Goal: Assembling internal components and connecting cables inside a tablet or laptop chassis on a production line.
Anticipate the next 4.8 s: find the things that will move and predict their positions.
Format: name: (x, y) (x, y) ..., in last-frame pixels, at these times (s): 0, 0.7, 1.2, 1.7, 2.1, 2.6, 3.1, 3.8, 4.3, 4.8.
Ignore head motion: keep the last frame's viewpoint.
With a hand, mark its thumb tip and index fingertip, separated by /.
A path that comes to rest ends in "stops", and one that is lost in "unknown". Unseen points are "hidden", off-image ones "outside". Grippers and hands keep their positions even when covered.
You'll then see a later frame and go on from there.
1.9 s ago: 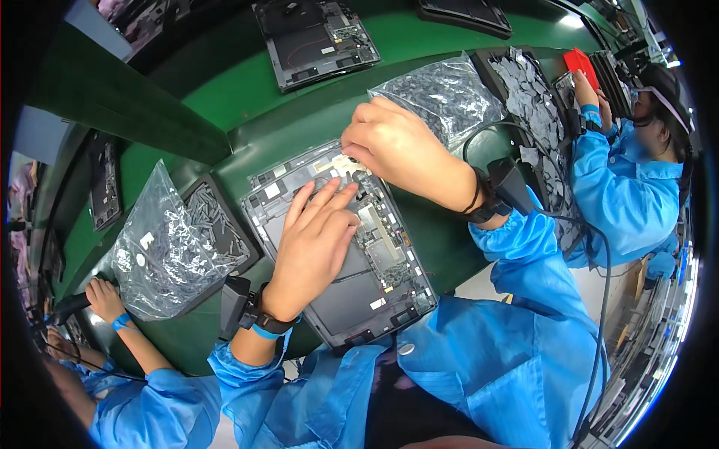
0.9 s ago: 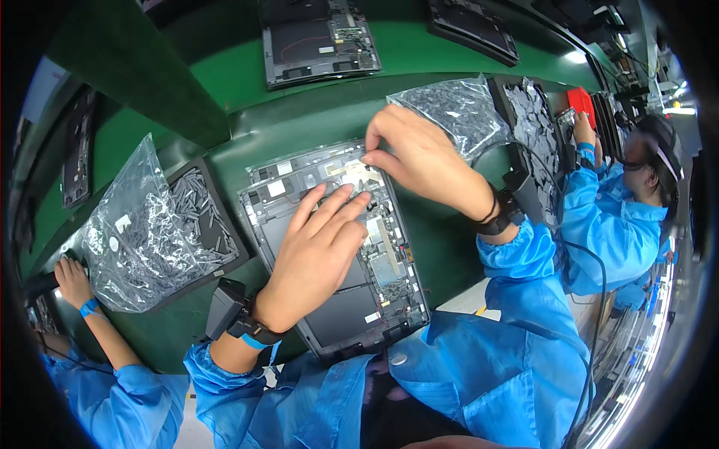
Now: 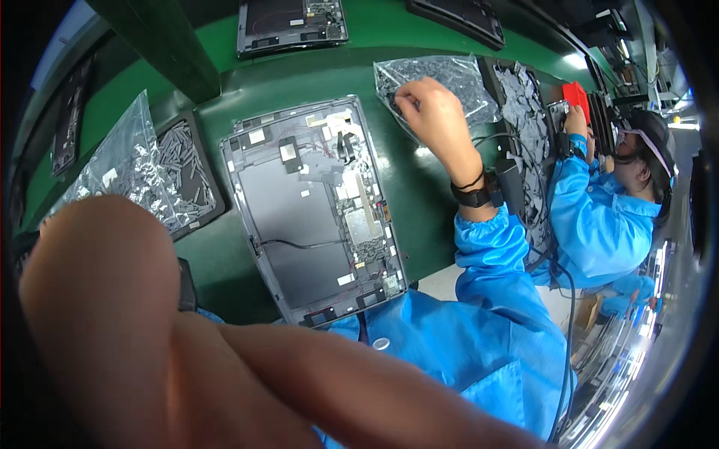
small gray plastic strip: hidden hidden hidden (328, 131) (327, 127) (321, 130) (331, 148) (338, 128) (338, 110) (331, 106)
left hand: (83, 396)/(121, 413) (50, 180)/(63, 176) (135, 223)/(155, 184) (309, 141)/(319, 125) (311, 136)/(320, 122) (305, 136)/(309, 121) (313, 147)/(314, 147) (320, 137)/(323, 114) (323, 115)/(332, 65) (313, 108)/(309, 102)
right hand: (402, 100)/(404, 98) (398, 98)/(399, 98) (399, 91)/(398, 86) (360, 115)/(359, 109) (365, 122)/(363, 110) (373, 108)/(371, 91) (347, 151)/(342, 139) (354, 133)/(355, 120) (355, 120)/(362, 111) (357, 118)/(360, 116)

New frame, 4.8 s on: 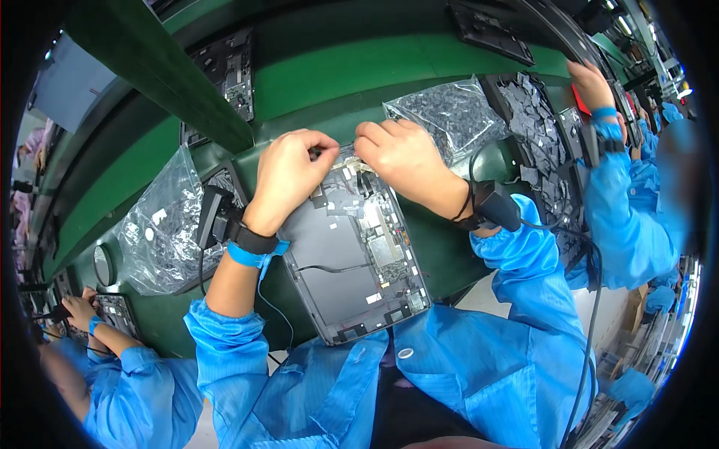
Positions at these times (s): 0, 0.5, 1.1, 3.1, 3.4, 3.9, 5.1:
flat gray cover plate: (344, 200) (344, 200) (344, 200) (358, 160) (360, 158) (357, 156) (347, 159)
left hand: (332, 151)/(328, 145) (338, 156)/(334, 154) (339, 160)/(330, 161) (339, 156)/(343, 145) (340, 155)/(342, 146) (341, 158)/(351, 143) (335, 172)/(339, 141)
right hand: (370, 155)/(372, 154) (363, 151)/(369, 148) (360, 154)/(369, 149) (378, 184)/(367, 168) (379, 185)/(362, 169) (383, 185)/(367, 165) (394, 155)/(377, 128)

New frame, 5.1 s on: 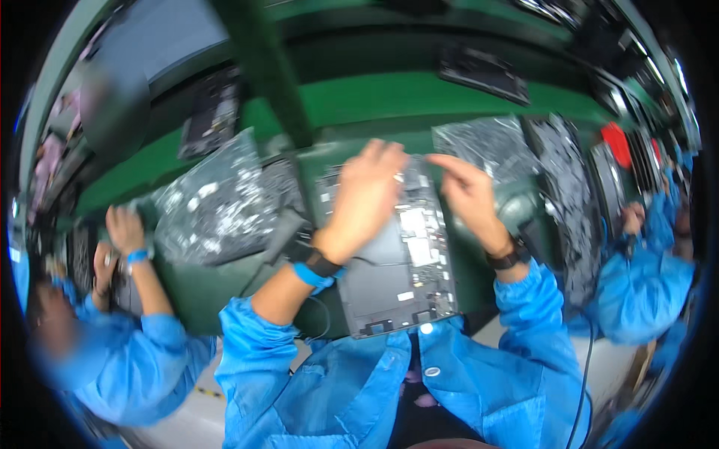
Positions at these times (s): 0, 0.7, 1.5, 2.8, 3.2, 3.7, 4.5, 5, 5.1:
open gray tablet chassis: (483, 74) (483, 74) (483, 74) (483, 74) (453, 75) (436, 68) (434, 73) (377, 191) (355, 212)
left hand: (393, 182)/(403, 154) (421, 212)/(420, 188) (351, 281)/(336, 249) (368, 244)/(404, 237) (385, 234)/(405, 230) (394, 211)/(409, 208) (387, 160)/(393, 147) (328, 204)/(319, 182) (314, 228)/(307, 204)
right hand: (446, 177)/(436, 149) (435, 175)/(434, 146) (417, 263)/(430, 220) (392, 53)/(392, 46) (494, 83)/(507, 88) (477, 79)/(478, 81) (468, 90)/(464, 87) (475, 242)/(473, 225) (479, 246)/(477, 236)

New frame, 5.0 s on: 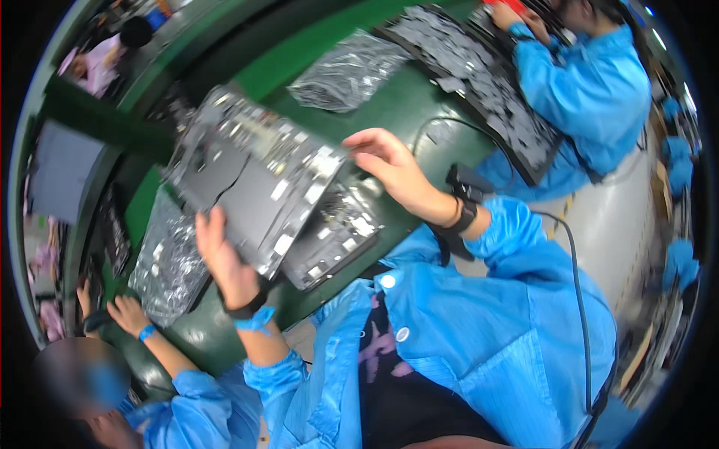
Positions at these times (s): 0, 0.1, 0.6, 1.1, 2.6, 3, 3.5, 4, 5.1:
open gray tablet chassis: (254, 177) (260, 204) (285, 232) (300, 211) (300, 211) (300, 211) (291, 220) (292, 217) (302, 219)
flat gray cover plate: (438, 131) (438, 131) (453, 138) (464, 143) (489, 128) (431, 156) (323, 209) hidden hidden
left hand: (216, 212)/(210, 201) (220, 237)/(213, 223) (252, 258)/(244, 246) (353, 232)/(356, 203) (262, 249)/(265, 238) (243, 254)/(238, 239) (267, 249)/(243, 233) (222, 247)/(220, 232) (201, 234)/(202, 231)
right hand: (353, 162)/(344, 148) (370, 163)/(361, 155) (434, 104)/(428, 98) (464, 131)/(465, 126) (485, 135)/(497, 126) (494, 77)/(512, 63) (321, 193)/(317, 150) (310, 159)/(283, 146) (306, 157)/(285, 148)

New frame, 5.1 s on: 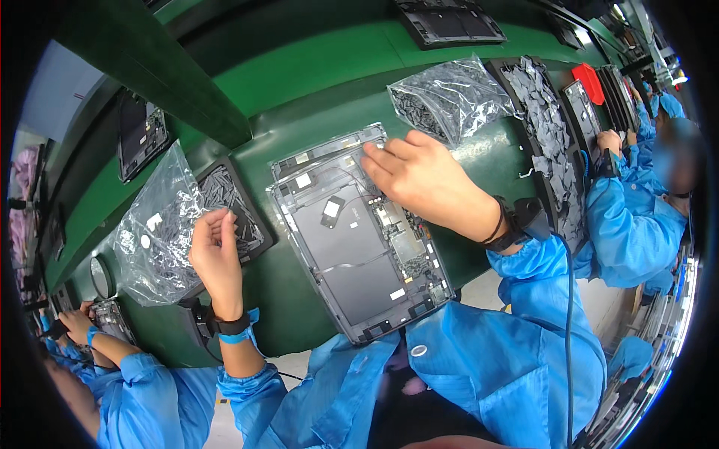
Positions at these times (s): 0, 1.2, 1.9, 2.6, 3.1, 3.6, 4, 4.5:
small gray plastic strip: (230, 212) (326, 199) (326, 199) (328, 200) (329, 198) (344, 183) (345, 177) (358, 133)
left hand: (223, 216)/(224, 211) (317, 211)/(316, 197) (319, 210)/(318, 195) (321, 213)/(320, 198) (322, 212)/(319, 194) (332, 198)/(317, 175) (346, 187)/(328, 158) (334, 138)/(334, 124)
right hand: (394, 180)/(375, 160) (403, 115)/(406, 112) (392, 141)/(390, 135) (395, 150)/(392, 136) (392, 150)/(395, 145) (370, 171)/(363, 158) (359, 172)/(348, 166) (382, 129)/(381, 122)

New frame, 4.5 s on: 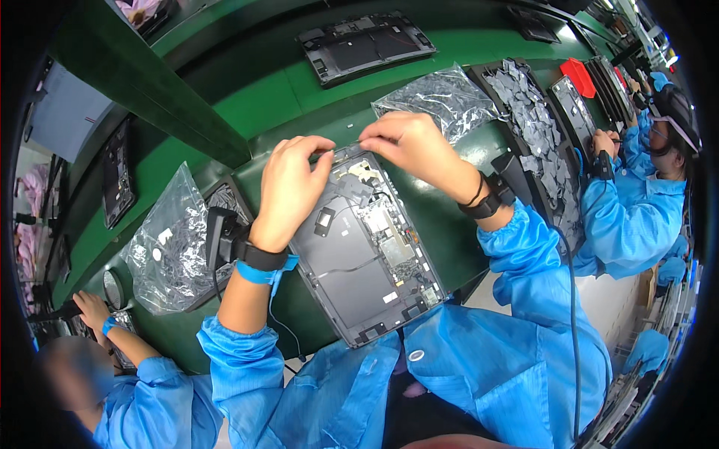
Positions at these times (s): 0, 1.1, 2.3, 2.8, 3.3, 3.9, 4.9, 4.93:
flat gray cover plate: (354, 189) (354, 189) (354, 189) (359, 182) (360, 174) (363, 167) stops
left hand: (325, 153)/(325, 141) (339, 165)/(339, 159) (344, 165)/(344, 161) (335, 161)/(336, 154) (328, 164)/(332, 158) (333, 167)/(337, 158) (343, 167)/(343, 158) (343, 166)/(343, 158)
right hand: (368, 143)/(367, 136) (369, 163)/(370, 158) (370, 160)/(371, 157) (381, 204)/(363, 190) (375, 196)/(357, 184) (387, 186)/(370, 169) (388, 193)/(371, 175) (388, 194)/(372, 175)

